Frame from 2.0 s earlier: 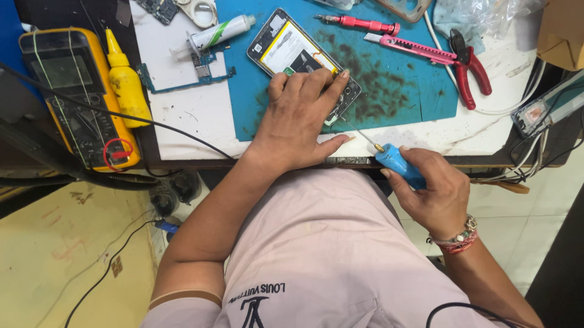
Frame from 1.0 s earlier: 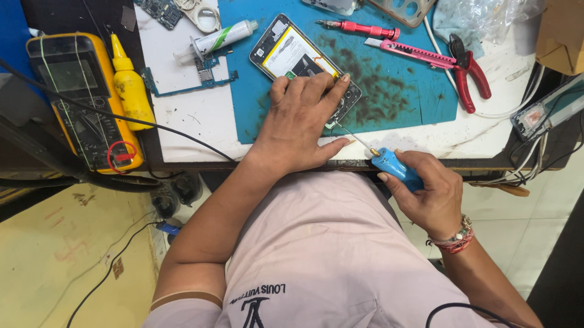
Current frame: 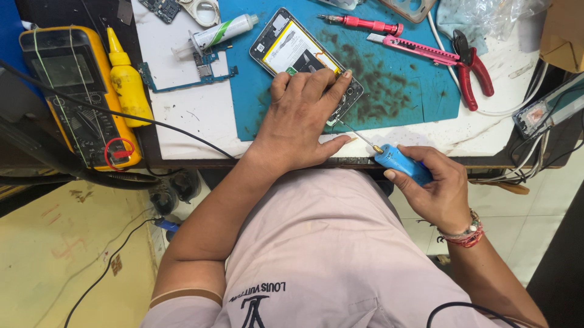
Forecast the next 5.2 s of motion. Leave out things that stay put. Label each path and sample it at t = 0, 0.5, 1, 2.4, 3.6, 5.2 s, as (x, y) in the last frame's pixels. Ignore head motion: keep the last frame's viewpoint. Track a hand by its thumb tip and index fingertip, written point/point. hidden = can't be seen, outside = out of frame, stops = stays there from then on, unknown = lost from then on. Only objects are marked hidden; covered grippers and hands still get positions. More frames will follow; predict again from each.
blue rotary tool with thin metal rod: (400, 163) (400, 162) (396, 160) (396, 161) (392, 189) hidden
left hand: (349, 140)/(345, 74) (350, 140)/(347, 75) (351, 141)/(346, 76) (352, 142)/(348, 77) (317, 176)/(320, 171) (301, 121)/(287, 134)
right hand: (386, 173)/(402, 150) (387, 169)/(406, 151) (383, 169)/(403, 148) (383, 169)/(401, 150) (386, 207)/(392, 174) unknown

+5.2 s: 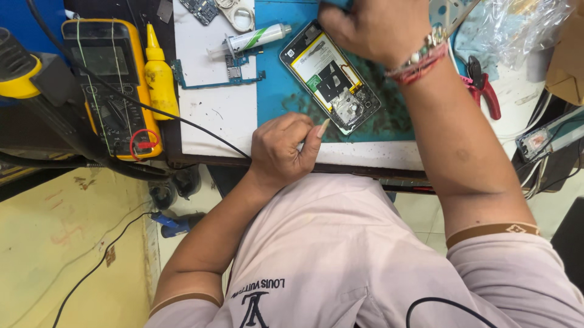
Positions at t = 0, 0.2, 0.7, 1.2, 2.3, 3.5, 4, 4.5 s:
blue rotary tool with thin metal rod: hidden (325, 21) (310, 24) (254, 23) (270, 21) (365, 146) (424, 127) (430, 131)
left hand: (321, 126)/(305, 139) (315, 124)/(304, 131) (324, 127)/(312, 130) (328, 133)/(310, 140) (327, 130)/(321, 125) (304, 149)/(305, 137) (286, 31)/(281, 22) unknown

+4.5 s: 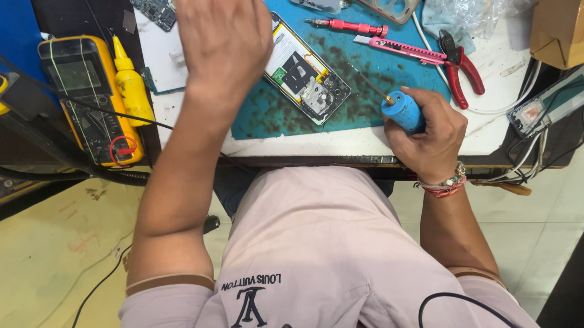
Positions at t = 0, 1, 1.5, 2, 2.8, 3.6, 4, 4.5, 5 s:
blue rotary tool with thin metal rod: (404, 112) (367, 150) (393, 142) (387, 152) (385, 135) (393, 119) (392, 109) (394, 108) (395, 119)
right hand: (392, 112)/(405, 95) (366, 156)/(362, 128) (385, 151)/(390, 119) (371, 162)/(390, 138) (380, 147)/(384, 125) (402, 132)/(390, 111) (392, 122)/(390, 100) (396, 121)/(390, 97) (390, 135)/(392, 109)

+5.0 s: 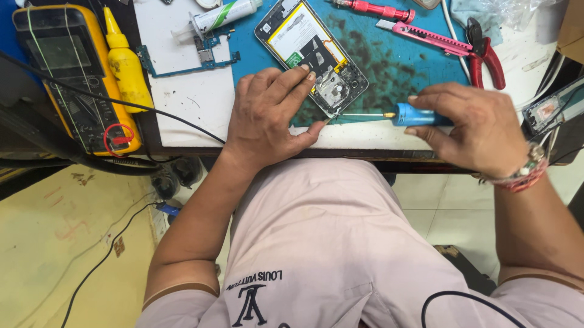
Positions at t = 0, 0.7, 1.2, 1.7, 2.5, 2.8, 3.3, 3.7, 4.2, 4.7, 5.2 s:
blue rotary tool with thin metal rod: (418, 115) (387, 159) (385, 158) (388, 154) (404, 150) (400, 148) (393, 152) (407, 156) (401, 161) (395, 161) (396, 162)
right hand: (411, 132)/(415, 105) (370, 162)/(390, 143) (368, 163)/(388, 145) (373, 160)/(391, 139) (397, 158)/(407, 138) (393, 156)/(401, 135) (385, 161)/(399, 138) (398, 161)/(413, 143) (387, 166)/(404, 147) (380, 167)/(399, 148) (382, 168)/(400, 149)

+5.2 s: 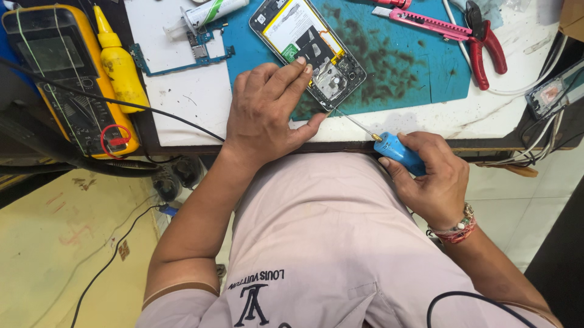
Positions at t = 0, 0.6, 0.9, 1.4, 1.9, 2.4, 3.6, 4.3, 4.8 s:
blue rotary tool with thin metal rod: (399, 153) (403, 153) (399, 155) (395, 156) (384, 150) (387, 153) (341, 110) (327, 79) (336, 91)
left hand: (320, 116)/(307, 69) (320, 117)/(306, 69) (319, 117)/(306, 68) (319, 117)/(306, 68) (319, 117)/(305, 68) (318, 117)/(305, 69) (320, 115)/(265, 58) stops
right hand: (384, 159)/(403, 139) (388, 159)/(407, 139) (386, 161)/(405, 142) (380, 162)/(400, 142) (369, 156)/(389, 136) (372, 159)/(391, 140) (333, 124)/(344, 91) (323, 94)/(330, 62) (331, 106)/(340, 75)

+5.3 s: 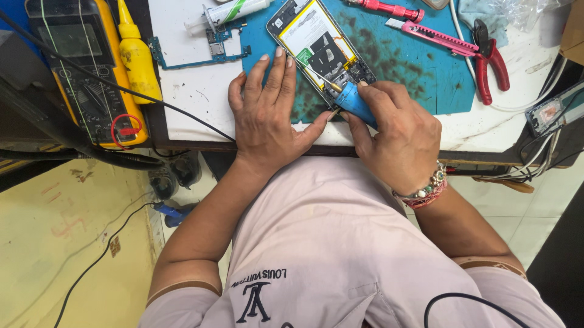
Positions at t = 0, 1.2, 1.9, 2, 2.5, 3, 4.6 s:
blue rotary tool with thin metal rod: (356, 104) (363, 113) (368, 119) (369, 120) (377, 128) (384, 137) (417, 100)
right hand: (350, 117)/(360, 86) (357, 126)/(368, 95) (363, 131)/(374, 103) (363, 132)/(374, 103) (369, 139)/(381, 111) (376, 147)/(388, 121) (395, 101)/(428, 83)

